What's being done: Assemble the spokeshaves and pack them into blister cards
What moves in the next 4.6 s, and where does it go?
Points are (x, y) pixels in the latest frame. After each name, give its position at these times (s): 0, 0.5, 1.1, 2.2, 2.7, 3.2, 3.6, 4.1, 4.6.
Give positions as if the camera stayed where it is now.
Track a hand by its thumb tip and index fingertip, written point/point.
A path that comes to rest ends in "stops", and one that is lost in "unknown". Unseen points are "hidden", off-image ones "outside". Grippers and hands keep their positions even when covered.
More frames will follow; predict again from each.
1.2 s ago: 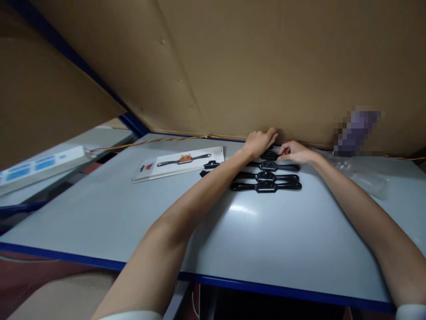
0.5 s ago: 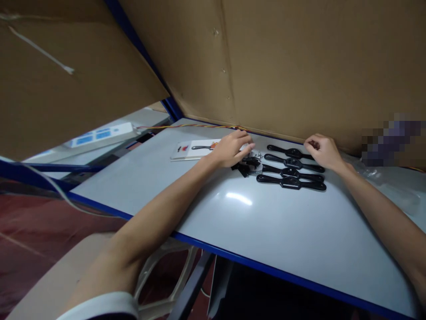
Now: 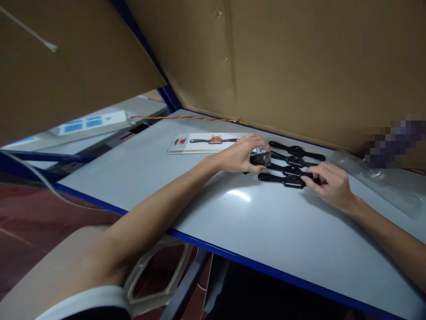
flat gray spokeshave blade: (262, 159) (301, 169) (291, 178) (292, 179) (292, 179) (292, 179) hidden hidden hidden
small metal cap plate: hidden hidden hidden (245, 143) (304, 167) (293, 175) (295, 177) (294, 180) (289, 178)
left hand: (265, 168)/(268, 155) (276, 169)/(279, 160) (262, 153)/(265, 155) (250, 145)/(248, 149) (258, 154)/(264, 149) (257, 152)/(263, 150) (287, 170)/(294, 170) (290, 185)/(294, 164) (288, 183)/(292, 170)
right hand: (305, 175)/(306, 178) (298, 172)/(298, 174) (302, 177)/(291, 175) (302, 175)/(291, 161) (300, 172)/(295, 164) (295, 176)/(296, 175) (296, 173)/(300, 176) (302, 178)/(301, 179) (299, 180)/(296, 184)

